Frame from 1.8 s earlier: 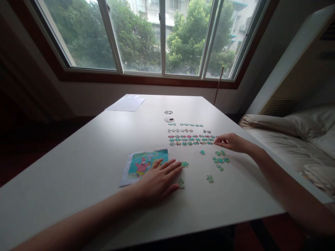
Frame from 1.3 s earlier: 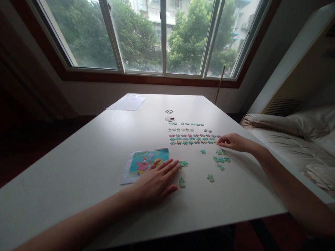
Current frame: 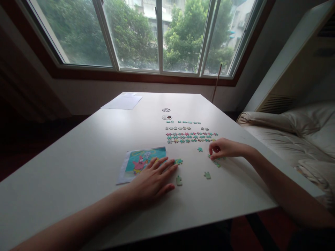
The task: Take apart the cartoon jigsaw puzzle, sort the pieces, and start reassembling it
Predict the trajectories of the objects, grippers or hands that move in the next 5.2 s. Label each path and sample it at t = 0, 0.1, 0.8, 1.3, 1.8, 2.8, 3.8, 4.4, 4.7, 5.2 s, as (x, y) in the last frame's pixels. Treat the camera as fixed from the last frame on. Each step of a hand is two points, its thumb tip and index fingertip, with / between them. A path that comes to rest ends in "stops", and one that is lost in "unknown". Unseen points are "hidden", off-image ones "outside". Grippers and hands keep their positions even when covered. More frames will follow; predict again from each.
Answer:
green puzzle piece: hidden hidden hidden hidden hidden (221, 149) (194, 162) (196, 161) (186, 162) (185, 162)
green puzzle piece: (211, 156) (209, 158) (204, 160) (204, 157) (209, 155) stops
right hand: (212, 160)/(212, 157) (211, 160)/(209, 158) (207, 164)/(204, 159) (208, 160)/(204, 156) (210, 157)/(211, 154) (222, 152)/(220, 148) (196, 161)/(195, 161) (198, 166)/(195, 160) (187, 167)/(187, 161) (186, 165)/(185, 161)

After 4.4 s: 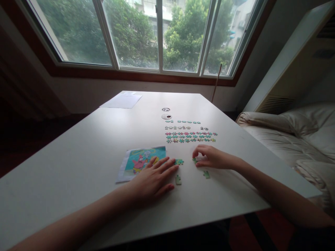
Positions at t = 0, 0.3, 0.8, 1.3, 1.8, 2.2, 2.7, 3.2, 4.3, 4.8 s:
green puzzle piece: (195, 160) (186, 161) (184, 161) stops
green puzzle piece: (210, 149) (210, 149) (210, 149) (210, 149) (210, 149) (210, 149) (210, 149) (209, 148) (197, 152) (194, 160)
right hand: (197, 166)/(195, 160) (186, 166)/(186, 160) (186, 164)/(185, 160) (185, 165)/(185, 161) (200, 151)/(198, 149) (219, 145)/(218, 145) (218, 148)/(216, 145) (211, 150)/(208, 148) (198, 153)/(198, 152) (197, 160)/(194, 157)

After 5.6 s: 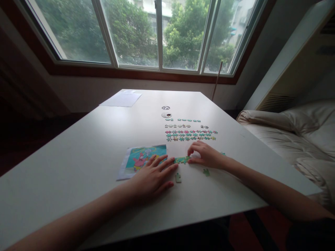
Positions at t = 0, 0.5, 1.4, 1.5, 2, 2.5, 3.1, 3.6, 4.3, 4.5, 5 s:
pale green puzzle piece: (216, 161) (216, 161) (216, 161) (216, 161) (216, 161) (216, 161) (216, 161) (213, 160) (202, 158) (199, 159) (193, 159)
right hand: (189, 162)/(191, 157) (189, 163)/(189, 161) (205, 142)/(199, 144) (213, 138)/(208, 140) (234, 139)/(228, 142) (231, 143)/(226, 147) (222, 153)/(218, 152) (214, 164)/(216, 160) (204, 163)/(201, 158) (200, 165)/(200, 158) (193, 163)/(194, 157)

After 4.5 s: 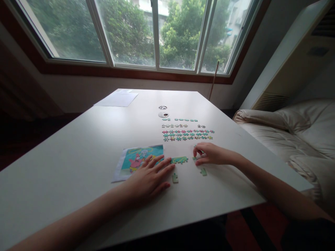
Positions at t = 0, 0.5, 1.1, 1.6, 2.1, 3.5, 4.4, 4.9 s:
pale green puzzle piece: (196, 159) (190, 159) stops
teal puzzle piece: (214, 154) (214, 154) (214, 154) (214, 154) (214, 154) (201, 152) (198, 158) (197, 158)
right hand: (197, 165)/(197, 158) (189, 163)/(191, 157) (190, 163)/(190, 157) (190, 161)/(189, 158) (216, 147)/(217, 146) (202, 154)/(199, 152) (202, 161)/(201, 156) (198, 163)/(198, 158)

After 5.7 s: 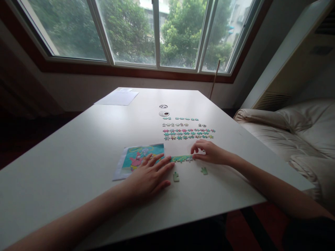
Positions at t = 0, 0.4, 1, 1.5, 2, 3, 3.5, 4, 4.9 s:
green puzzle piece: (204, 150) (204, 150) (204, 150) (204, 150) (204, 150) (203, 151) (198, 157) stops
right hand: (194, 158)/(193, 156) (195, 156)/(195, 156) (217, 154)/(219, 152) (216, 156)/(212, 155) (215, 160)/(214, 155) (205, 155)/(204, 150) (201, 162)/(198, 156) (199, 160)/(197, 157) (214, 159)/(212, 155)

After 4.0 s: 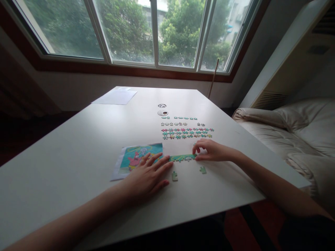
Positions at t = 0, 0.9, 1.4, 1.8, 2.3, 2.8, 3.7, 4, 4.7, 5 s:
teal puzzle piece: hidden (209, 153) (200, 155) stops
teal corner puzzle piece: (196, 145) (196, 145) (196, 145) (196, 145) (196, 145) (204, 147) (206, 154) stops
right hand: (197, 160)/(196, 156) (212, 158)/(210, 154) (201, 160)/(200, 154) (199, 155)/(199, 153) (200, 145)/(198, 143) (205, 150)/(203, 147) (209, 159)/(206, 154) (209, 159)/(206, 154) (205, 139)/(203, 141) (198, 121)/(194, 124)

